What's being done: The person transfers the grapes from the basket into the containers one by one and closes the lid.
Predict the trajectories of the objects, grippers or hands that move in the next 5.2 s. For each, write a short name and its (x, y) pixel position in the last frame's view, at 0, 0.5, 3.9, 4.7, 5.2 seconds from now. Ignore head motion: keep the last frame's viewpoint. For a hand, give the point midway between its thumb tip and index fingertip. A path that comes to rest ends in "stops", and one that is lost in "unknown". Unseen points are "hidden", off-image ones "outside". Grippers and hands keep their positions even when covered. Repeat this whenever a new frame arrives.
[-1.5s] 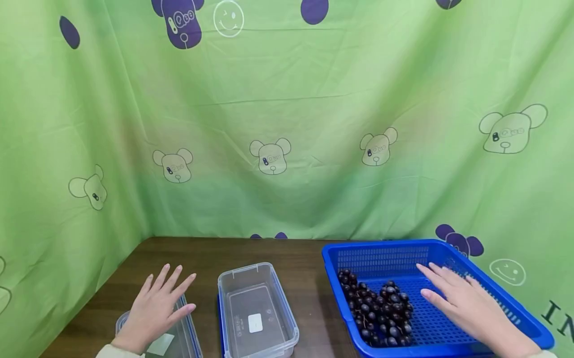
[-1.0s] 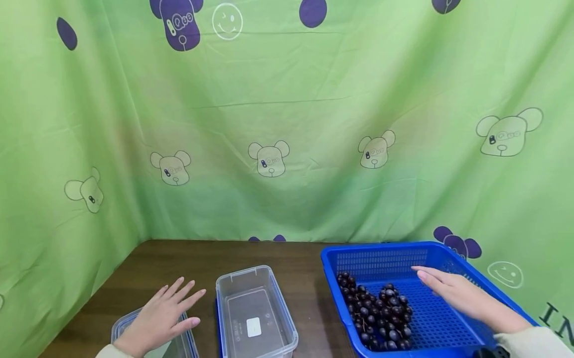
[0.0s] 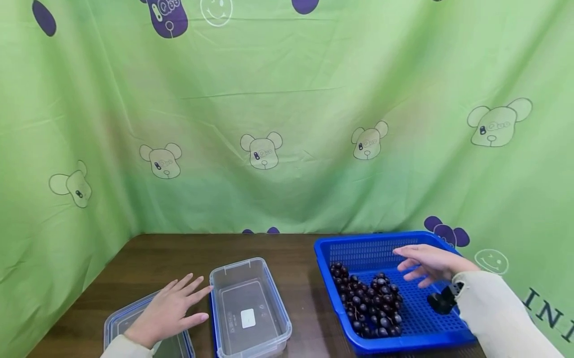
bunch of dark purple grapes: (385, 303) (385, 303) (386, 294) (387, 271) (380, 260)
left hand: (225, 301) (231, 308) stops
right hand: (413, 252) (410, 260) (391, 269) (399, 245) (386, 236)

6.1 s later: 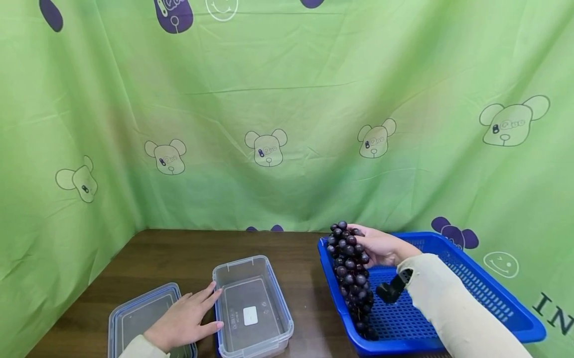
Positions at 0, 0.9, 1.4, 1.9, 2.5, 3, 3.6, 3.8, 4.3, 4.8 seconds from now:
bunch of dark purple grapes: (348, 261) (318, 252) (291, 256) (267, 265) (253, 271) (251, 286) (245, 299) (245, 300) (243, 303) (239, 305)
right hand: (358, 233) (327, 220) (301, 223) (277, 233) (268, 243) (266, 254) (261, 271) (261, 273) (259, 275) (252, 279)

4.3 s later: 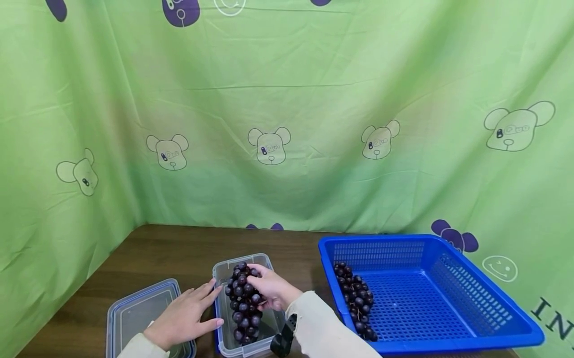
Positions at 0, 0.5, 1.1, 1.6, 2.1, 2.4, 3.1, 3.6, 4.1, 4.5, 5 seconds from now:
right hand: (260, 273) (253, 277) (254, 280) (253, 284) (254, 286) (260, 274) (298, 255) (326, 254) (361, 253) (379, 253) (384, 254)

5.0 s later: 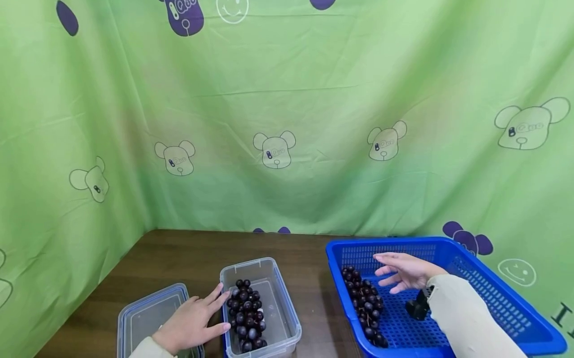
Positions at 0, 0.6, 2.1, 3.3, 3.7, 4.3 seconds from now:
bunch of dark purple grapes: (365, 302) (365, 302) hidden hidden (370, 292) (363, 275)
right hand: (392, 257) (389, 275) unknown

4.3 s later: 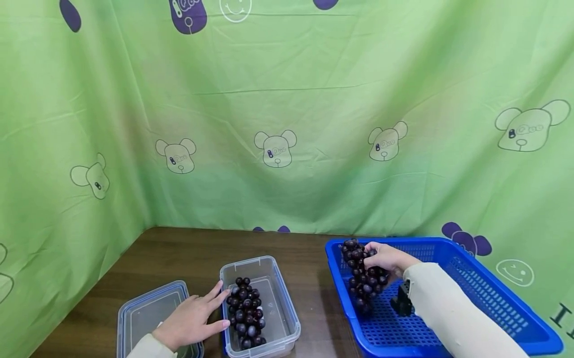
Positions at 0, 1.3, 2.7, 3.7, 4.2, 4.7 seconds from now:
bunch of dark purple grapes: (364, 273) (350, 247) (288, 249) (275, 286) (269, 299) (265, 305)
right hand: (381, 262) (363, 232) (303, 234) (288, 271) (285, 286) (281, 292)

